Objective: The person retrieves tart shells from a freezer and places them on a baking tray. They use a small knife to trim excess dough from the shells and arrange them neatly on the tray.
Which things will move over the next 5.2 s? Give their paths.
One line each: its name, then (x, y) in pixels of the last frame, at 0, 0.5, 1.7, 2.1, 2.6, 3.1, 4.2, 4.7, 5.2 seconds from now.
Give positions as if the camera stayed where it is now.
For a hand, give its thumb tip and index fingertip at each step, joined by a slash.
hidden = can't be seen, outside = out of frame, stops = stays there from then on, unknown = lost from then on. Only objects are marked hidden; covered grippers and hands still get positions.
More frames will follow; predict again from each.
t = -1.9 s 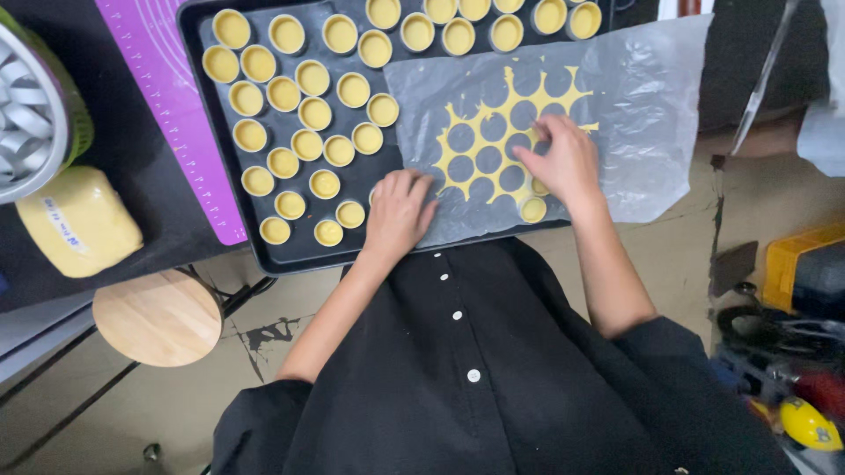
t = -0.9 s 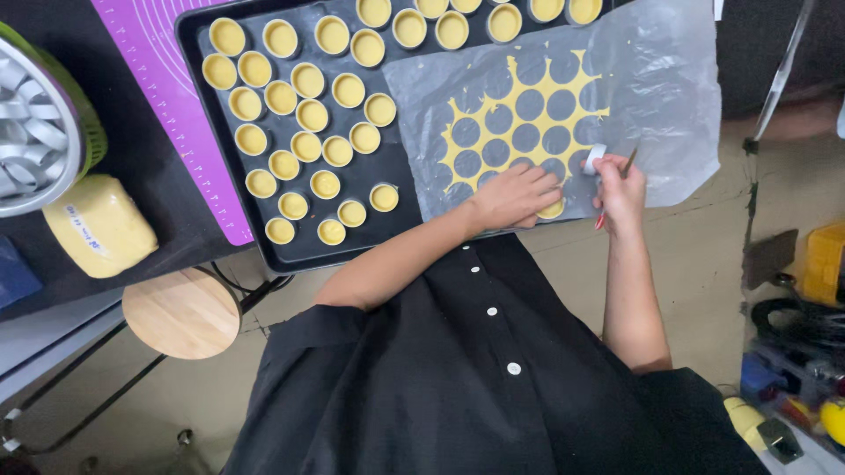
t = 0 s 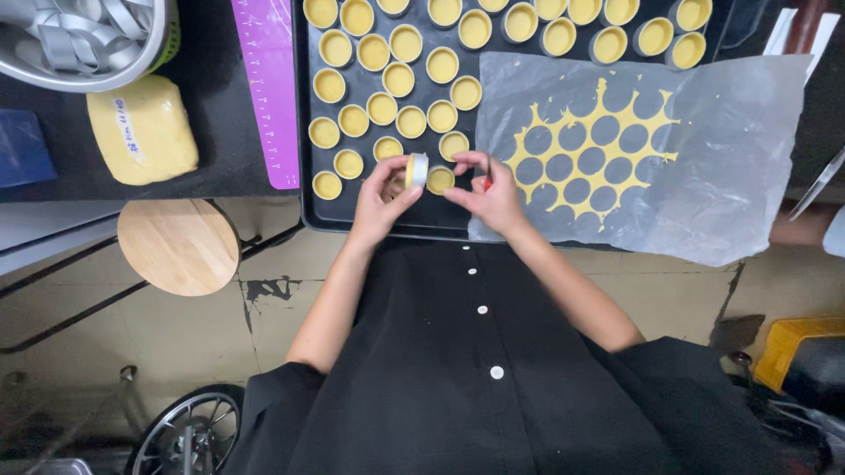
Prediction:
parchment sheet with cut-out dough: (634, 152) (634, 152) (634, 152) (634, 152) (634, 152) (634, 152) (634, 152) (634, 152) (613, 143)
small red-handled knife: (487, 175) (549, 201) (574, 162) (565, 172) (555, 183) (617, 185) (618, 160) (704, 179) (771, 206)
tart shell in metal ring: (435, 179) (435, 179) (422, 159) (419, 151) stops
tart shell in metal ring: (416, 170) (504, 189) (440, 180) (443, 181) (510, 185) (567, 163) (451, 198) (465, 194) (461, 192)
left hand: (426, 192)/(416, 158) (494, 193)/(505, 172) (421, 178)/(422, 145) (437, 201)/(440, 163) (509, 207)/(516, 168) (551, 147)/(552, 158) (445, 209)/(437, 174) (469, 191)/(458, 164) (470, 184)/(455, 158)
right hand: (447, 197)/(456, 159) (506, 218)/(517, 172) (558, 160)/(562, 154) (483, 179)/(487, 163) (511, 200)/(518, 165) (580, 172)/(591, 156) (613, 157)/(616, 149) (699, 167)/(706, 161) (725, 210)/(745, 204)

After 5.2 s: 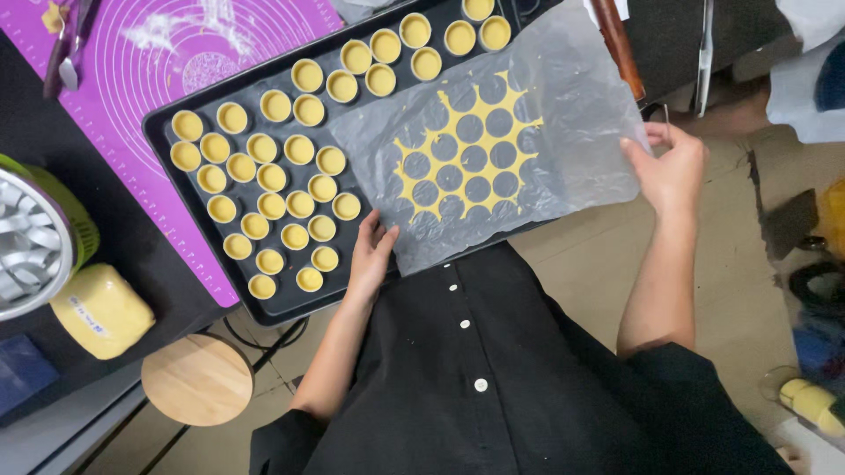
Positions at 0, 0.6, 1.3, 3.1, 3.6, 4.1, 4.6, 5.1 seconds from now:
parchment sheet with cut-out dough: (491, 139) (516, 135) (531, 128) outside outside hidden hidden hidden
small red-handled knife: (665, 121) (694, 135) (699, 56) hidden hidden hidden hidden hidden
tart shell in metal ring: (426, 63) (426, 63) (426, 63) (426, 63) (426, 63) (426, 63) (450, 67) (487, 134)
tart shell in metal ring: (495, 33) (495, 33) (495, 33) (495, 33) (495, 33) (504, 38) (484, 185) (484, 188)
left hand: (393, 230)/(377, 212) (426, 206)/(417, 189) (378, 231)/(383, 220) (187, 237)/(182, 228) (284, 249)/(266, 237) (412, 100)/(403, 52) (444, 80)/(448, 40) (486, 153)/(488, 114)
right hand: (628, 144)/(644, 130) (653, 153)/(657, 153) (653, 100)/(692, 71) outside outside (503, 58)/outside (480, 204)/(477, 149) (503, 27)/(472, 3)

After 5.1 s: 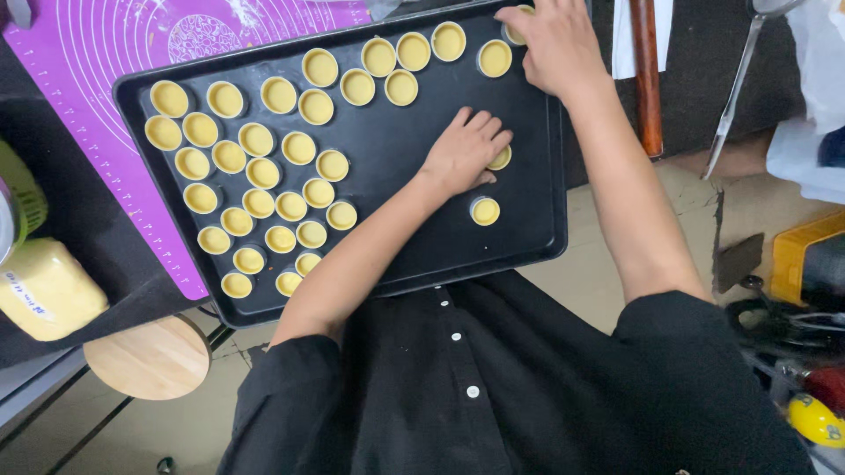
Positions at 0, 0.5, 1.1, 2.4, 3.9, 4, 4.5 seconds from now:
tart shell in metal ring: (358, 87) (358, 87) (358, 87) (358, 87) (452, 227) (449, 223) (445, 224)
tart shell in metal ring: (379, 57) (379, 57) (379, 57) (379, 57) hidden (452, 83) (533, 214)
tart shell in metal ring: (413, 51) hidden hidden (453, 120) (448, 126) stops
tart shell in metal ring: (400, 87) hidden hidden (398, 114) (447, 171) stops
tart shell in metal ring: (448, 41) (454, 43) (452, 73) stops
tart shell in metal ring: (519, 24) (510, 95) (489, 109) stops
left hand: (493, 175)/(504, 137) (440, 78)/(452, 18) (445, 101)/(443, 41) (409, 132)/(393, 89) (447, 242)/(449, 213) (448, 238)/(448, 208) (370, 277)/(375, 241)
right hand: (536, 45)/(510, 14) (508, 113)/(516, 76) (479, 193)/(516, 161) (456, 139)/(461, 102) unknown

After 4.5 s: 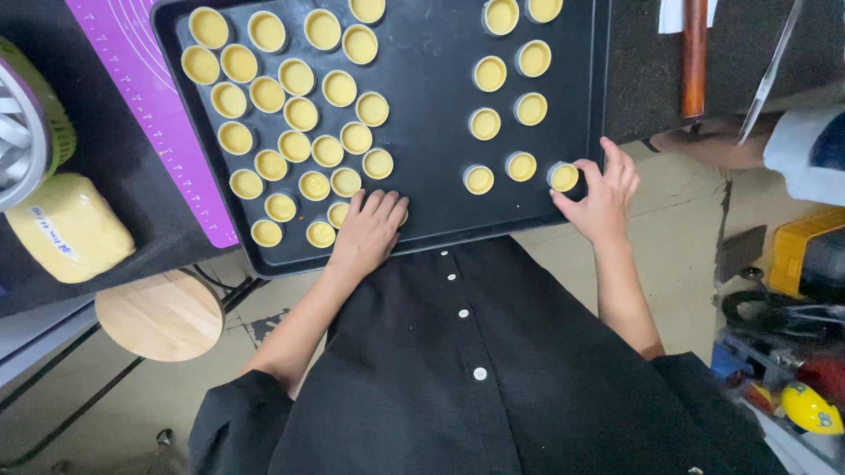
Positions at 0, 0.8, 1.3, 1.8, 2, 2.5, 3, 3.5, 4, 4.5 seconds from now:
tart shell in metal ring: (367, 5) (367, 5) (367, 5) (367, 5) (367, 5) (367, 5) outside (397, 1) (414, 3) (431, 4)
tart shell in metal ring: (359, 44) (359, 44) (359, 44) (359, 44) (359, 44) (359, 44) (359, 44) (359, 44) (382, 13) (385, 13)
tart shell in metal ring: (339, 88) (339, 88) (339, 88) (339, 88) (339, 88) (339, 88) (339, 88) (341, 86) (359, 71) (360, 70)
tart shell in metal ring: (372, 108) (372, 108) (372, 108) (372, 108) (374, 107) (422, 65) stops
tart shell in metal ring: (355, 137) (355, 137) (355, 137) (355, 137) (355, 137) (355, 137) (357, 135) (384, 112) stops
tart shell in metal ring: (378, 164) (378, 164) (428, 148) stops
tart shell in metal ring: (346, 182) (346, 182) (346, 182) (346, 182) (348, 181) (393, 177) (398, 173) stops
tart shell in metal ring: (339, 215) (343, 214) (364, 218) (402, 215) stops
left hand: (397, 234)/(404, 196) (377, 234)/(351, 212) (376, 230)/(353, 205) (374, 207)/(348, 172) (356, 201)/(340, 163) (390, 194)/(385, 157) (373, 151)/(347, 118) (380, 117)/(343, 74) (369, 100)/(339, 56) (350, 170)/(321, 136)
right hand: (557, 197)/(578, 168) (390, 183)/(391, 138) (429, 168)/(428, 132) (400, 142)/(399, 96) (381, 127)/(378, 86) (412, 73)/(414, 23) (413, 16)/outside (394, 59)/(383, 11) (398, 47)/outside (341, 101)/(307, 59)

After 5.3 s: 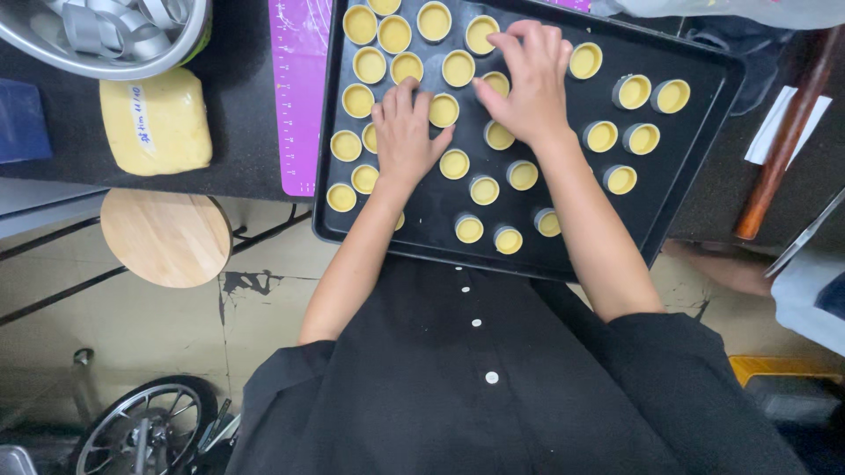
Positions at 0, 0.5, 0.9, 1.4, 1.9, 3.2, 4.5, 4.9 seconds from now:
tart shell in metal ring: outside outside outside outside outside outside outside (671, 123)
tart shell in metal ring: (395, 34) (395, 34) (395, 34) (395, 34) (395, 34) (562, 148) stops
tart shell in metal ring: (370, 65) (370, 65) (373, 64) (398, 137) (411, 82) stops
tart shell in metal ring: (407, 70) (407, 70) (408, 70) (445, 112) stops
tart shell in metal ring: (444, 111) (443, 115) (441, 159) (440, 209) (434, 212) stops
left hand: (449, 127)/(428, 93) (369, 159)/(360, 119) (386, 80)/(353, 48) (407, 150)/(388, 120) (417, 98)/(401, 66) (539, 162)/(569, 131) (375, 54)/(354, 12) (365, 50)/(342, 9)
right hand: (482, 92)/(491, 47) (434, 130)/(431, 92) (404, 88)/(420, 54) (445, 225)/(446, 192) (459, 213)/(473, 181) (613, 162)/(641, 139) (405, 18)/outside (646, 139)/(679, 114)

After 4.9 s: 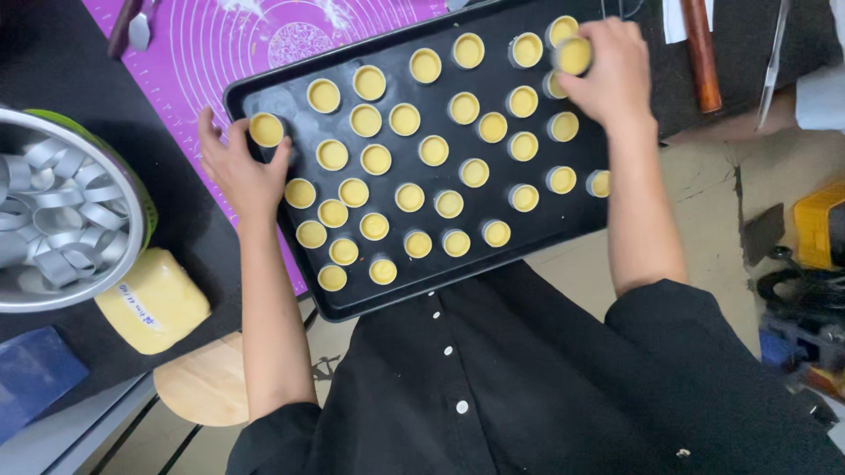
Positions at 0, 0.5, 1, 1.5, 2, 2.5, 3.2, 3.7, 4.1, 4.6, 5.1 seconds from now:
tart shell in metal ring: (573, 55) (597, 95) stops
tart shell in metal ring: (265, 129) (404, 141) (566, 212) (553, 192) stops
tart shell in metal ring: (601, 183) (601, 183) (599, 185) (593, 159) stops
tart shell in metal ring: (333, 154) (333, 154) (333, 154) (333, 154) (333, 154) (329, 155) (316, 139) (286, 135) stops
tart shell in metal ring: (353, 193) (353, 193) (353, 193) (353, 193) (353, 193) (353, 193) (353, 193) (352, 193) (336, 166) stops
left hand: (286, 145)/(250, 126) (399, 166)/(379, 139) (533, 235)/(544, 204) (536, 234)/(549, 201) (529, 237)/(542, 196) (300, 212)/(292, 169) (315, 207)/(297, 175) (350, 232)/(327, 195) (355, 222)/(331, 195) (357, 261)/(325, 237) (362, 255)/(339, 230)
right hand: (563, 79)/(576, 43) (594, 122)/(613, 79) (593, 202)/(599, 162) (584, 178)/(593, 142) (573, 173)/(583, 149) (357, 165)/(323, 145) (326, 157)/(306, 123) (370, 204)/(337, 183) (349, 179)/(321, 152) (385, 239)/(369, 208) (384, 235)/(369, 207)

